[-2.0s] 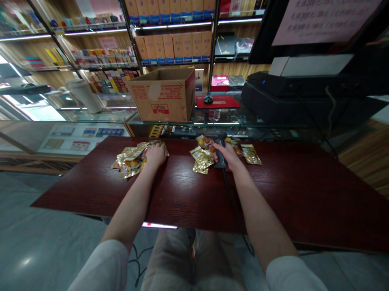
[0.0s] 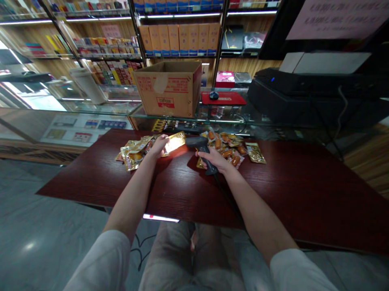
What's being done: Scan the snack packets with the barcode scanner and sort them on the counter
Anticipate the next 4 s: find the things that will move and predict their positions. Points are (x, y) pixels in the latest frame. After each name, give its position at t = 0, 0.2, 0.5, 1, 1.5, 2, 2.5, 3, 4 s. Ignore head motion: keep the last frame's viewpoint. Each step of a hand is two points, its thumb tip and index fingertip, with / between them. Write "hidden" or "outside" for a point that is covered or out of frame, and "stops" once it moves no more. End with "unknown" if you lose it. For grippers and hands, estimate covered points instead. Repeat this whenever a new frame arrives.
black barcode scanner: (202, 150) (203, 149) (213, 145) (232, 148) (232, 148) (229, 149) (214, 147) (209, 145) (246, 149)
gold foil snack packet: (175, 143) (172, 145) (167, 148) (165, 146) (163, 144) (163, 144) hidden hidden hidden
gold foil snack packet: (201, 162) (201, 162) (201, 162) (201, 162) (201, 162) (206, 154) (185, 141) (184, 142) (163, 143)
right hand: (195, 153)/(199, 152) (197, 152)/(199, 151) (207, 146)/(207, 147) (225, 139)/(225, 140) (225, 139)/(224, 141) (222, 140)/(222, 141) (206, 146)/(207, 146) (203, 148)/(206, 146) (239, 142)/(238, 141)

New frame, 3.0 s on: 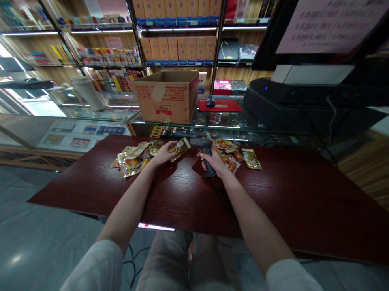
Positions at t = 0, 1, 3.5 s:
black barcode scanner: (205, 152) (242, 155) (199, 155)
gold foil snack packet: (181, 149) (160, 149) hidden
gold foil snack packet: hidden (211, 153) (168, 149)
left hand: (176, 153)/(178, 144) (210, 149)/(208, 141) (162, 140)/(160, 142)
right hand: (199, 154)/(202, 153) (235, 148)/(235, 147) (194, 157)/(196, 155)

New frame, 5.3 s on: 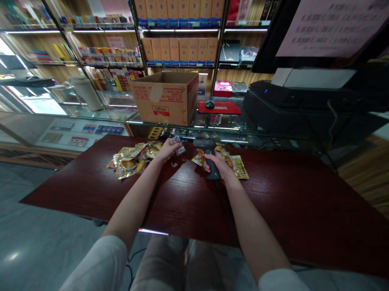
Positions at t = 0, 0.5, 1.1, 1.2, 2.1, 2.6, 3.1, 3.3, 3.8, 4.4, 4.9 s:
black barcode scanner: (208, 154) (196, 158) (205, 156) (210, 154) (227, 159) (219, 156) (199, 156) (197, 158) (195, 160) (222, 157) (227, 161)
small clear-wrapped snack: (179, 146) (171, 149) (162, 138) (161, 139) (155, 151) (155, 151) hidden hidden hidden hidden hidden
small clear-wrapped snack: hidden hidden hidden hidden (199, 155) (183, 149) (170, 143) (168, 144) (167, 147) (161, 144) hidden
left hand: (181, 145)/(175, 142) (174, 142)/(170, 143) (167, 140)/(166, 141) (163, 141)/(162, 144) (198, 159)/(198, 157) (179, 147)/(180, 147) (172, 141)/(169, 143) (172, 141)/(166, 143) (173, 141)/(167, 143) (162, 145)/(159, 144) (158, 142)/(156, 142)
right hand: (203, 154)/(205, 153) (190, 163)/(192, 161) (199, 157)/(201, 155) (204, 154)/(205, 152) (221, 152)/(221, 151) (212, 152)/(213, 150) (193, 159)/(194, 157) (192, 161)/(192, 158) (188, 164)/(192, 162) (215, 152)/(216, 150) (220, 153)/(219, 152)

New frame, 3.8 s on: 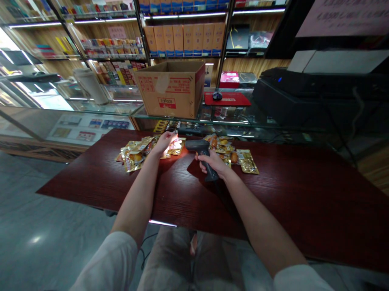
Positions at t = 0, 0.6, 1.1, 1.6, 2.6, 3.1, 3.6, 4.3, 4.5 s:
black barcode scanner: (203, 154) (232, 151) (237, 155) (236, 155) (234, 154) (232, 154) (232, 153) (218, 151) (212, 153)
gold foil snack packet: hidden (205, 152) (205, 152) (205, 152) (205, 152) (203, 151) (201, 153) (180, 144) (179, 143)
left hand: (180, 135)/(173, 137) (168, 138)/(165, 138) (164, 136)/(162, 135) (189, 143)/(188, 141) (201, 153)/(196, 148) (202, 156)/(193, 148) (199, 161)/(192, 154) (177, 140)/(178, 147) (175, 140)/(176, 146)
right hand: (196, 158)/(200, 155) (224, 145)/(225, 144) (229, 146)/(227, 146) (228, 146)/(227, 146) (225, 147)/(226, 145) (224, 148)/(226, 145) (224, 148)/(226, 146) (212, 152)/(212, 151) (207, 155)/(207, 153)

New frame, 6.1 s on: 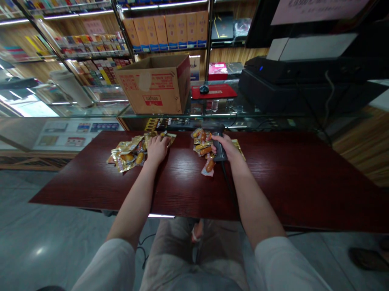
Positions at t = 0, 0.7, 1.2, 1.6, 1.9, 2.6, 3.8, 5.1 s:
black barcode scanner: (218, 143) (222, 144) (222, 145) (220, 145) (208, 141) (203, 143) (216, 143) (224, 145)
gold foil snack packet: (199, 136) (199, 136) (198, 136) (185, 137) (170, 140) (157, 144) (149, 138) (150, 142)
left hand: (168, 143)/(169, 140) (190, 140)/(189, 141) (199, 144)/(194, 148) (180, 135)/(175, 138) (163, 136)/(157, 137) (142, 128)/(158, 128) (147, 132)/(140, 127) (202, 140)/(197, 135)
right hand: (210, 137)/(213, 136) (214, 135)/(215, 137) (215, 135)/(216, 138) (212, 137)/(212, 139) (202, 141)/(203, 143) (197, 143)/(198, 146) (207, 138)/(208, 139) (217, 135)/(217, 137)

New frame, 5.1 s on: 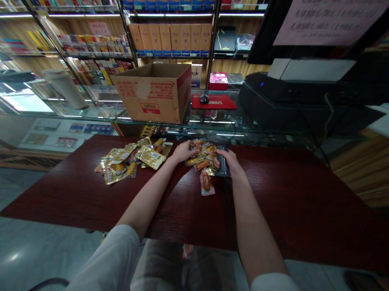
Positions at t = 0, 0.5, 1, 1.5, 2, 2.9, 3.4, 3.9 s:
black barcode scanner: (222, 161) (217, 159) (204, 157) (200, 157) (202, 156) (227, 159) (226, 159) (217, 159)
orange sausage snack packet: (196, 146) (177, 147) (170, 150) (172, 151) (168, 145) (149, 147) stops
left hand: (199, 151)/(195, 146) (180, 144)/(179, 145) (171, 146)/(173, 149) (174, 148)/(173, 153) (170, 148)/(169, 145) (174, 147)/(175, 141) (190, 148)/(190, 143) unknown
right hand: (215, 149)/(215, 151) (211, 151)/(211, 153) (197, 157)/(198, 158) (192, 158)/(194, 159) (197, 155)/(195, 157) (224, 147)/(222, 149) (222, 148)/(219, 150) (211, 151)/(211, 153)

